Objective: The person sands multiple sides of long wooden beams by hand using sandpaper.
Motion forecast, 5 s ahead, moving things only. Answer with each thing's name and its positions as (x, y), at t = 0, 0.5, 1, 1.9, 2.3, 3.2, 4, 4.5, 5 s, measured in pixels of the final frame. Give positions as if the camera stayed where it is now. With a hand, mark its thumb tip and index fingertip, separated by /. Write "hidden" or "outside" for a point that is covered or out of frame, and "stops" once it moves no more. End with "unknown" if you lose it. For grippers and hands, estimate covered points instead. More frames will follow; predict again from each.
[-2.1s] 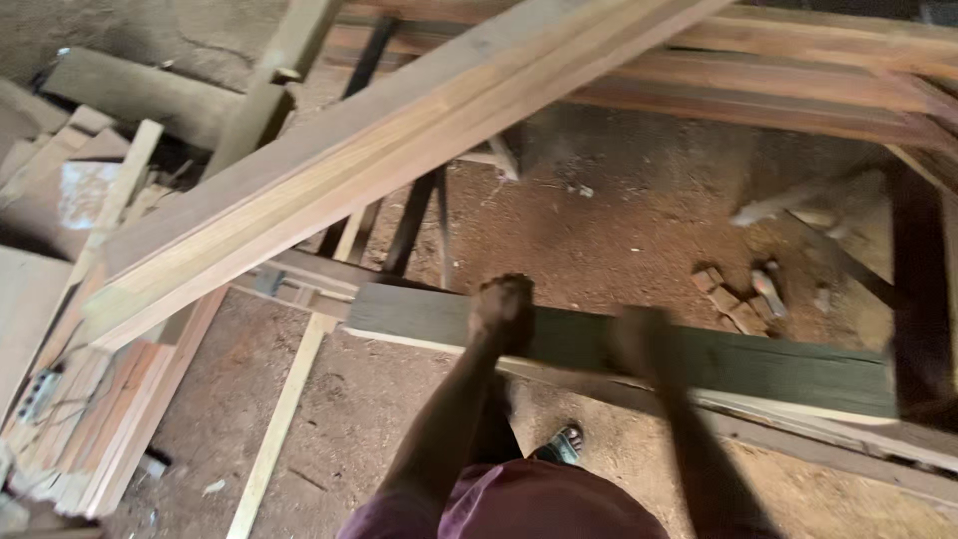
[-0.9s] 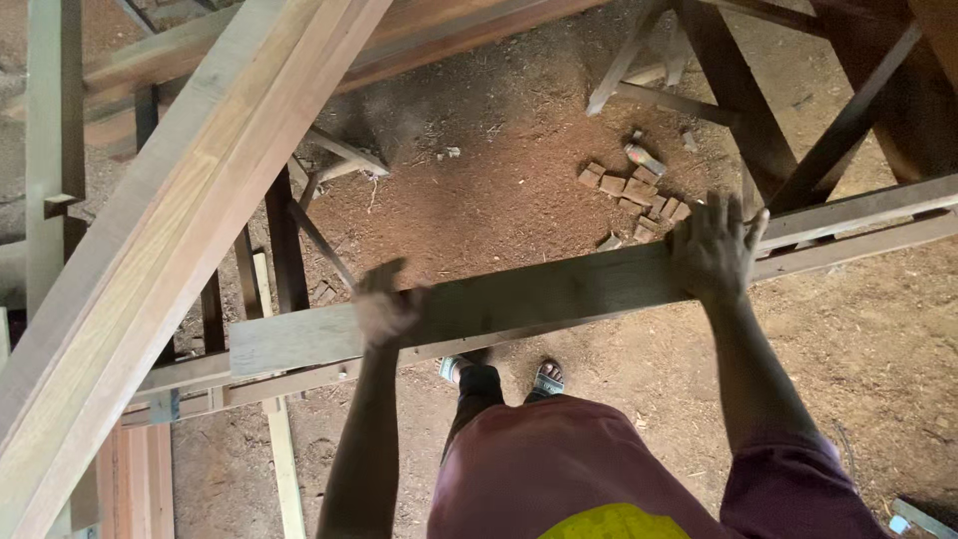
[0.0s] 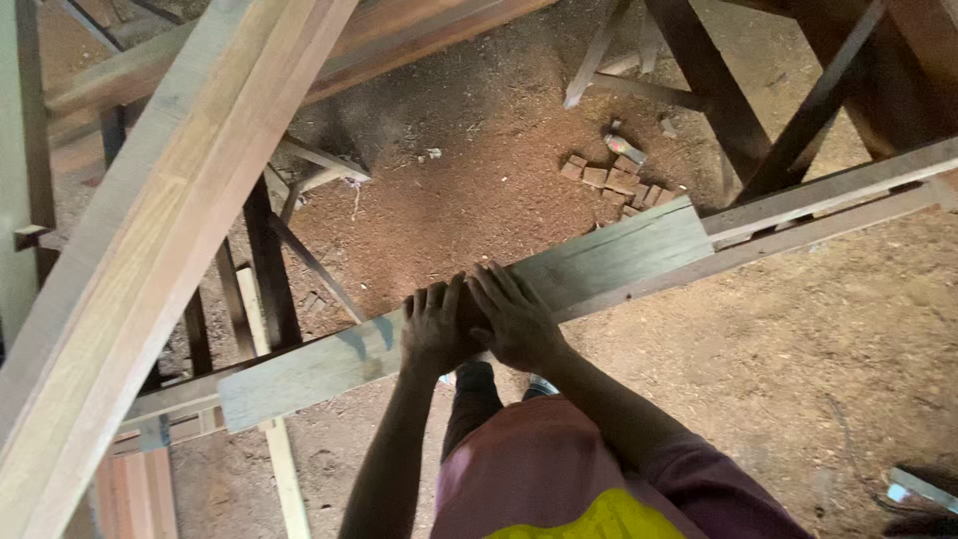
short greenish wooden beam: (465, 314) (466, 319) (472, 315) (486, 295) (500, 301) (479, 307) (492, 296) (485, 309) (481, 309)
piece of sandpaper: (498, 296) (525, 289) (682, 238) hidden hidden (696, 247) (617, 258) (721, 247) (673, 251)
left hand: (495, 344)/(458, 271) (491, 341)/(457, 274) (492, 347)/(460, 269) (427, 316)/(419, 300) (463, 338)/(436, 304) (508, 322)/(475, 290) (513, 311)/(484, 287) (496, 324)/(464, 303) (496, 325)/(464, 303)
right hand: (497, 304)/(499, 268) (509, 289)/(514, 248) (625, 246)/(654, 206) (555, 294)/(551, 257) (553, 277)/(579, 264) (625, 241)/(648, 220) (588, 290)/(613, 239) (658, 272)/(686, 216) (641, 271)/(682, 221)

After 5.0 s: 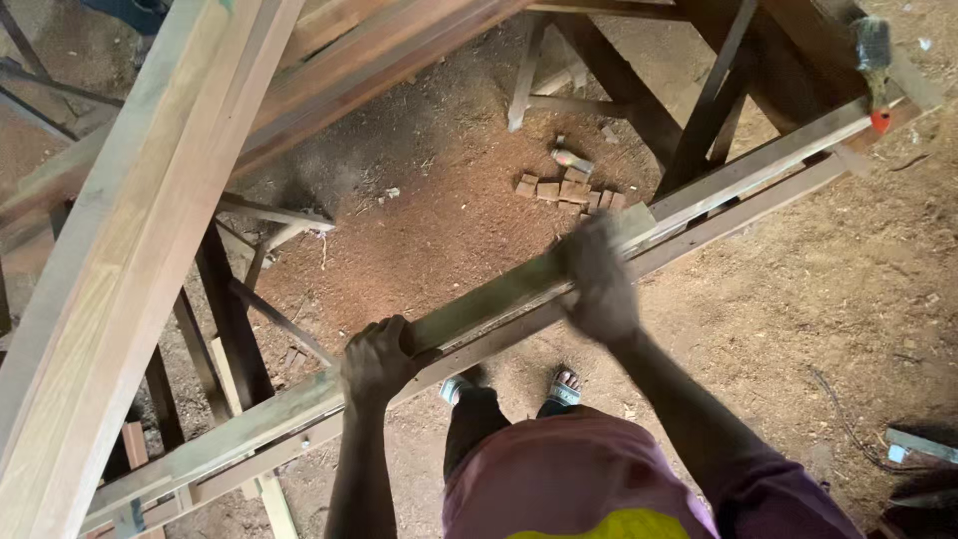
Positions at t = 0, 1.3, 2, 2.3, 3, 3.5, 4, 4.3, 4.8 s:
short greenish wooden beam: (421, 338) (422, 328) (431, 293) (432, 298) (413, 302) (418, 294) (405, 307) stops
piece of sandpaper: (590, 253) (438, 312) (409, 303) (404, 321) (265, 392) (257, 389) (216, 411) (204, 416) (200, 418)
left hand: (439, 351)/(404, 335) (422, 323)/(387, 308) (428, 314)/(424, 277) (412, 325)/(407, 299) (301, 387)/(286, 370) (270, 383)/(240, 364) (242, 415)/(231, 387) (208, 412)/(182, 398) (216, 417)/(194, 392)
right hand: (565, 276)/(590, 224) (417, 380)/(430, 293) (452, 256)/(471, 256) (446, 250)/(472, 257) (444, 253)/(482, 259) (431, 267)/(459, 258) (376, 314)/(406, 295) (390, 341)/(400, 279) (397, 332)/(421, 290)

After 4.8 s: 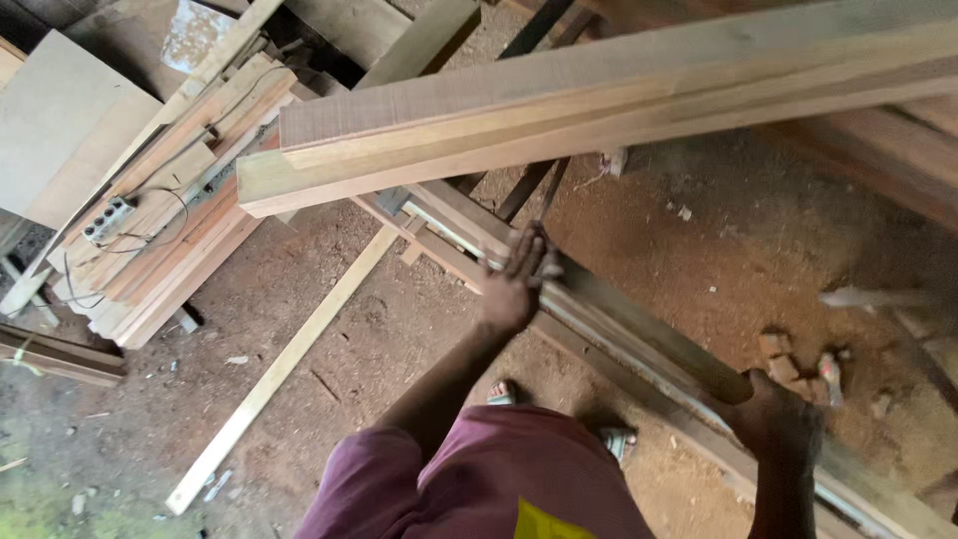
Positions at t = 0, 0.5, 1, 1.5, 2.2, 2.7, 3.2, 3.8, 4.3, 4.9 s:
piece of sandpaper: (531, 259) (550, 261) (581, 297) (551, 276) (547, 267) (545, 268) (584, 297) (544, 276) (566, 291) (600, 317)
left hand: (539, 272)/(554, 243) (566, 278)/(590, 240) (582, 313)/(602, 283) (559, 298)/(586, 277) (544, 274)/(562, 244) (557, 287)/(577, 258) (579, 303)/(594, 267) (555, 298)/(569, 277) (569, 295)/(585, 272) (586, 314)/(610, 289)

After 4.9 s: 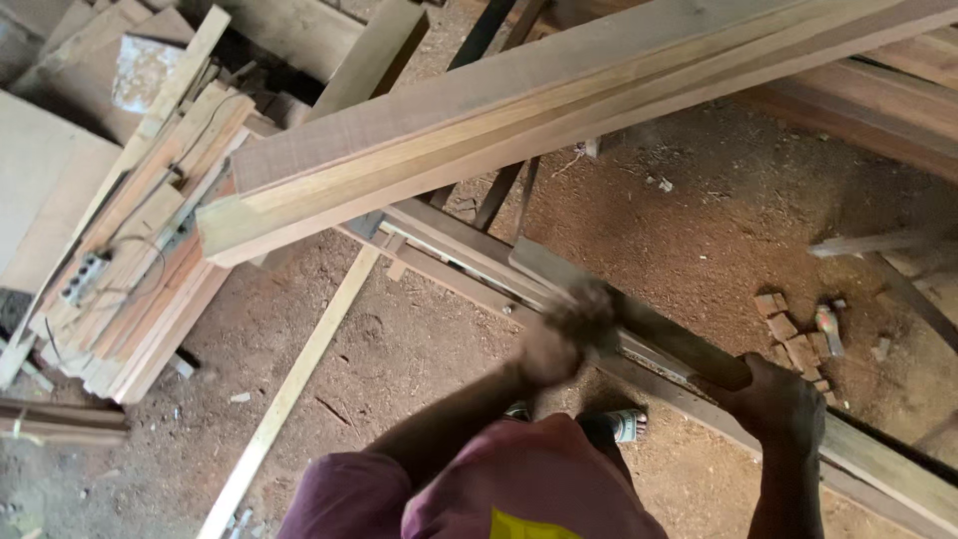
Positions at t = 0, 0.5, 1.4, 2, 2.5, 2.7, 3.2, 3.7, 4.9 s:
short greenish wooden beam: (724, 371) (775, 417) (724, 377) (726, 379) (730, 396) (728, 392) (731, 392) (730, 384) (786, 441)
piece of sandpaper: (585, 316) (549, 285) (547, 289) (541, 280) (525, 268) (592, 332) (559, 291) (565, 275) hidden
left hand: (571, 314)/(592, 286) (576, 327)/(587, 292) (562, 312)/(573, 280) (557, 299)/(558, 262) (542, 285)/(543, 263) (574, 316)/(585, 301) (547, 279)/(550, 251) (597, 302)/(602, 259) (570, 314)/(572, 277)
right hand: (693, 386)/(739, 373) (689, 395)/(736, 384) (695, 391)/(742, 379) (695, 394)/(736, 374) (602, 344)/(635, 313) (612, 335)/(638, 315) (600, 345)/(642, 283) (598, 354)/(654, 269) (548, 322)/(591, 278)

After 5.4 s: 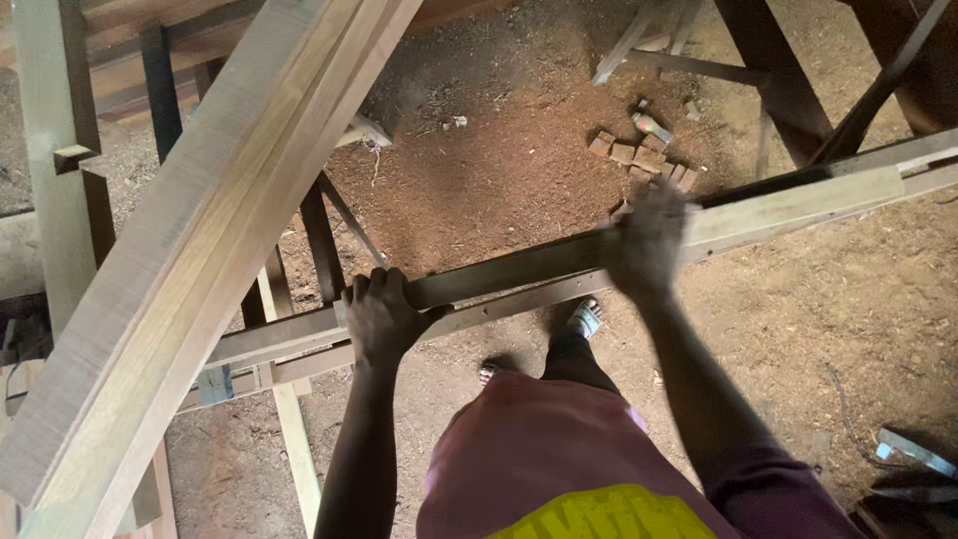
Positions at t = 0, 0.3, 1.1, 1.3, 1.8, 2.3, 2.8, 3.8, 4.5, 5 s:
short greenish wooden beam: (626, 247) (617, 251) (626, 245) (620, 243) (622, 249) (616, 253) (606, 266) (589, 270) (590, 264) (579, 270)
piece of sandpaper: (654, 222) (525, 261) (665, 224) (467, 271) (517, 262) (685, 216) (745, 227) (772, 209) (764, 215) (801, 198)
left hand: (450, 311)/(400, 290) (450, 306)/(398, 295) (454, 308)/(398, 287) (453, 306)/(399, 286) (449, 312)/(400, 298) (492, 313)/(471, 261) (538, 302)/(516, 251) (643, 273)/(619, 237) (643, 272)/(611, 252) (634, 272)/(606, 253)
right hand: (593, 234)/(635, 188) (492, 287)/(513, 232) (614, 225)/(661, 184) (448, 300)/(461, 246) (490, 273)/(503, 231) (634, 216)/(663, 180) (700, 215)/(755, 173) (724, 220)/(763, 184) (714, 238)/(746, 192) (723, 206)/(774, 168)

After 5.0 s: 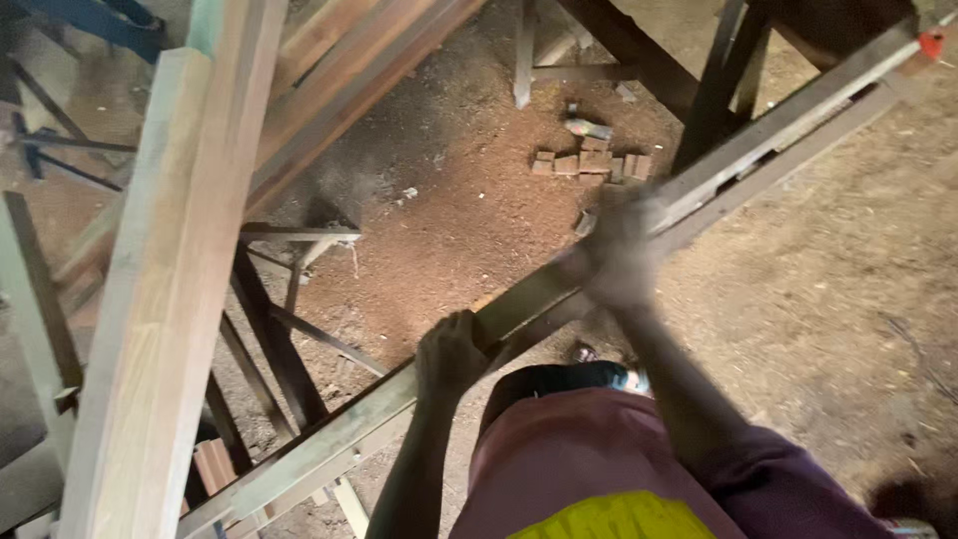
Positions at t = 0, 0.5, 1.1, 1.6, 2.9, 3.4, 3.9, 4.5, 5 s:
short greenish wooden beam: (445, 356) (450, 348) (455, 354) (444, 355) (440, 361) (441, 351) (453, 331) (445, 319) (437, 331)
piece of sandpaper: (621, 222) (546, 279) (596, 240) (631, 209) (617, 232) (620, 215) (527, 262) (522, 253) hidden
left hand: (504, 338)/(471, 327) (509, 337)/(474, 326) (505, 340)/(477, 329) (506, 330)/(477, 315) (507, 332)/(479, 305) (500, 328)/(476, 281) (404, 385)/(361, 368) (400, 374)/(363, 368) (397, 378)/(372, 350)
right hand: (553, 253)/(576, 205) (513, 319)/(526, 266) (546, 270)/(572, 214) (582, 228)/(592, 185) (569, 278)/(564, 230) (571, 249)/(586, 192) (496, 279)/(502, 247) (475, 277)/(488, 245) (454, 292)/(469, 256)

